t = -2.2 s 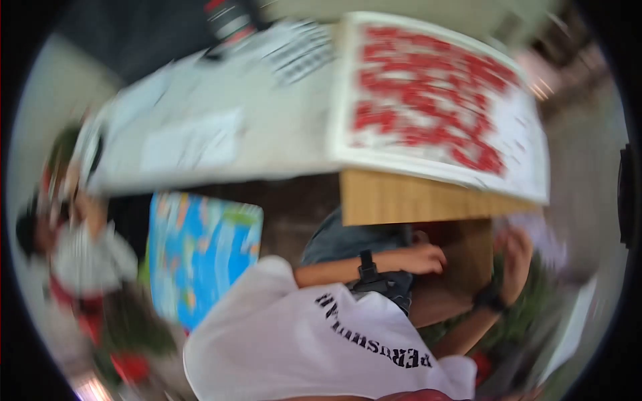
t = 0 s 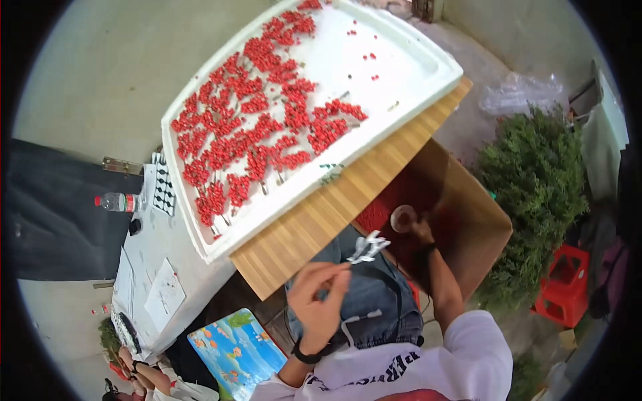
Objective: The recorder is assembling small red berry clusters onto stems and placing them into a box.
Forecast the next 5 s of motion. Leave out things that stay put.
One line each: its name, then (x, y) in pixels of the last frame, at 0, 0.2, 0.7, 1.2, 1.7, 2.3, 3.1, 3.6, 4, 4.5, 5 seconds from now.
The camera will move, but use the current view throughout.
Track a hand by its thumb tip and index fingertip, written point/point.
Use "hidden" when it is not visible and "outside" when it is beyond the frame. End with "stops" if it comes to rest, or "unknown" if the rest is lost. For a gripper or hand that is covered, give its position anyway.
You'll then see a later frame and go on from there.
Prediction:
small clear plastic cup: (403, 219) (426, 190) (413, 194) (398, 198) (428, 208) (398, 208) (440, 212) (410, 238) (406, 200) (398, 197) (422, 191)
branched berry stem: (367, 248) (410, 237) (398, 215) (389, 207) (388, 212) (390, 203) (392, 193) (392, 191) (380, 197) stops
left hand: (339, 276)/(340, 270) (381, 262)/(381, 255) (379, 238)/(380, 234) (379, 228)/(381, 225) (386, 227)/(386, 226) (382, 225)/(380, 222) (387, 208)/(388, 208) (386, 206)/(388, 206) (380, 212)/(383, 212) (377, 217)/(380, 213) (382, 211)/(385, 211)
right hand: (406, 221)/(415, 212) (419, 199)/(429, 184) (387, 201)/(388, 190) (404, 205)/(402, 195) (430, 222)/(444, 202) (404, 223)/(414, 202) (434, 220)/(436, 211) (414, 237)/(413, 234) (412, 208)/(415, 195) (398, 212)/(413, 193) (426, 197)/(436, 185)

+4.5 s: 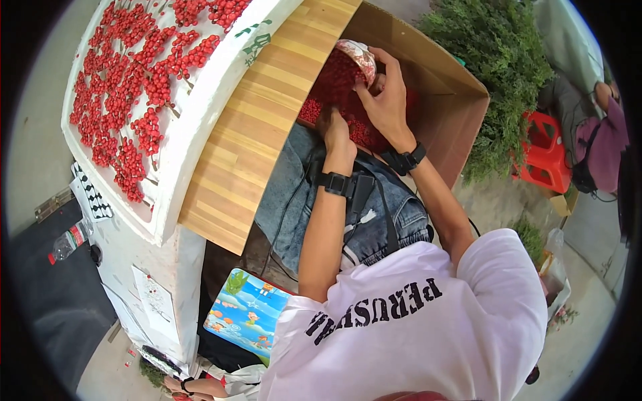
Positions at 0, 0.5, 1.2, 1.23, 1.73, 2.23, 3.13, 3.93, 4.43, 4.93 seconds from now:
small clear plastic cup: (355, 63) (372, 64) (350, 109) (353, 109) (362, 100) (371, 90) (370, 124) (371, 124) (365, 131) (363, 136)
branched berry stem: (329, 77) (331, 76) (331, 68) (334, 67) (334, 85) (328, 109) (329, 124) (340, 116) (343, 114) (347, 115)
left hand: (333, 103)/(333, 100) (336, 94)/(339, 93) (339, 82)/(341, 83) (342, 81)/(344, 82) (338, 103)/(342, 103) (332, 126)/(337, 127) (338, 140)/(339, 134) (348, 139)/(332, 133) (348, 136)/(330, 132) (348, 132)/(341, 136)
right hand: (362, 83)/(374, 53) (379, 69)/(387, 54) (365, 103)/(357, 96) (367, 106)/(359, 98) (373, 106)/(365, 89) (378, 101)/(388, 80) (377, 128)/(399, 107) (378, 131)/(404, 109) (376, 135)/(403, 114) (371, 139)/(402, 120)

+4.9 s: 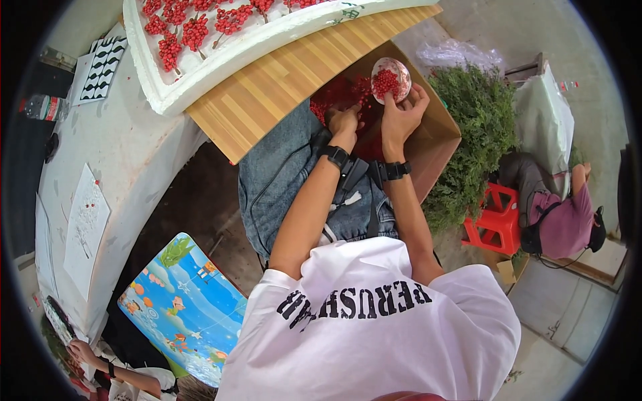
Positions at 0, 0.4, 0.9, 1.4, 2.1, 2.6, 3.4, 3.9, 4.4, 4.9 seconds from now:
small clear plastic cup: (390, 80) (391, 78) (396, 106) (357, 141) (367, 118) stops
branched berry stem: (362, 91) (363, 91) (365, 99) (374, 85) (372, 80) (380, 72) (378, 61) outside outside outside
left hand: (358, 105)/(350, 108) (358, 106)/(353, 107) (357, 104)/(350, 104) (367, 98)/(362, 97) (368, 92)/(364, 92) (368, 85)/(368, 88) (378, 79)/(379, 84) (375, 79)/(378, 87) (366, 71)/(364, 79) (359, 58)/(359, 65)
right hand: (390, 92)/(414, 86) (388, 89)/(413, 83) (397, 111)/(414, 111) (361, 144)/(359, 144) (376, 104)/(380, 101) (376, 94)/(380, 91) (386, 88)/(388, 83) outside outside outside

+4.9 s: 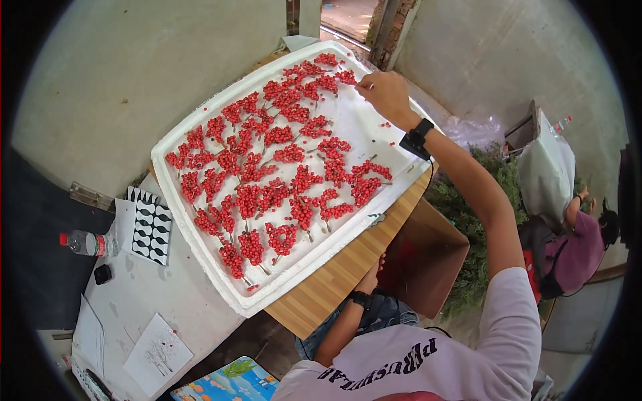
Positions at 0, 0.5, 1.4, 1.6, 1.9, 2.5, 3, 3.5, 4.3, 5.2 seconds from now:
small clear plastic cup: (389, 292) (389, 292) (389, 292) (389, 292) (389, 292) (389, 292) (389, 292) (380, 261) hidden (408, 241)
branched berry stem: (156, 357) (156, 357) (156, 357) (156, 357) (156, 357) (150, 362) (233, 340) (398, 271) (373, 245) (366, 238)
left hand: (382, 249)/(382, 252) (379, 251)/(378, 255) (393, 400)/(389, 391) outside outside outside (302, 389)/(300, 381) (404, 275)/(406, 276) (383, 251)/(384, 251) (380, 254)/(380, 254)
right hand: (360, 88)/(363, 86) (357, 91)/(360, 88) (413, 366)/(397, 347) (393, 357)/(384, 347) (388, 337)/(382, 334) (393, 333)/(387, 328) (362, 253)/(355, 247) (381, 256)/(381, 249) (364, 242)/(359, 234) (406, 242)/(411, 226)

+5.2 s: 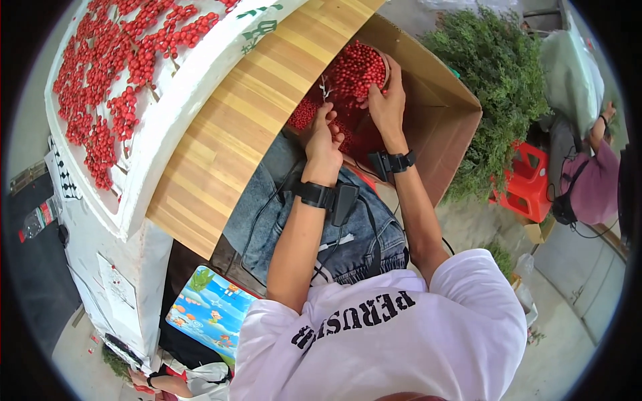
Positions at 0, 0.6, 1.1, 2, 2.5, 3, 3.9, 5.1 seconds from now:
small clear plastic cup: (365, 71) (347, 77) (359, 70) (339, 117) (381, 81) (362, 74) (345, 66) (368, 85)
left hand: (328, 106)/(330, 106) (324, 106)/(325, 108) (335, 96)/(334, 96) (330, 98)/(329, 98) (340, 108)/(338, 106) (335, 110)/(333, 108) (337, 95)/(331, 93) (337, 111)/(334, 109)
right hand: (376, 85)/(383, 57) (356, 92)/(356, 57) (365, 74)/(366, 65) (350, 121)/(344, 104) (389, 94)/(402, 69) (364, 88)/(382, 58) (345, 70)/(355, 59) (373, 94)/(383, 78)

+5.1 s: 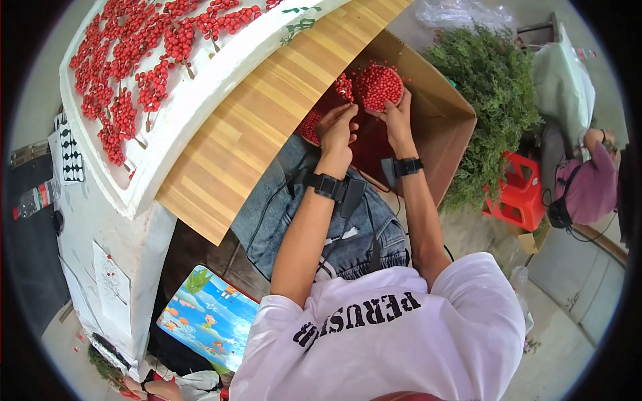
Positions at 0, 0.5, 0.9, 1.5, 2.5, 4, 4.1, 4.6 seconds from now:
branched berry stem: (344, 87) (345, 90) (346, 91) (347, 94) (365, 66) hidden hidden (358, 110)
left hand: (356, 107)/(352, 105) (355, 121)/(350, 119) (354, 119)/(349, 117) (352, 114)/(349, 112) (364, 85)/(362, 84) (345, 116)/(349, 124) (342, 115)/(346, 124) (352, 119)/(353, 117)
right hand: (386, 96)/(394, 83) (381, 103)/(403, 87) (373, 101)/(399, 86) (380, 88)/(402, 80) (357, 107)/(358, 99) (387, 101)/(413, 87) (382, 101)/(409, 86) (381, 109)/(411, 92)

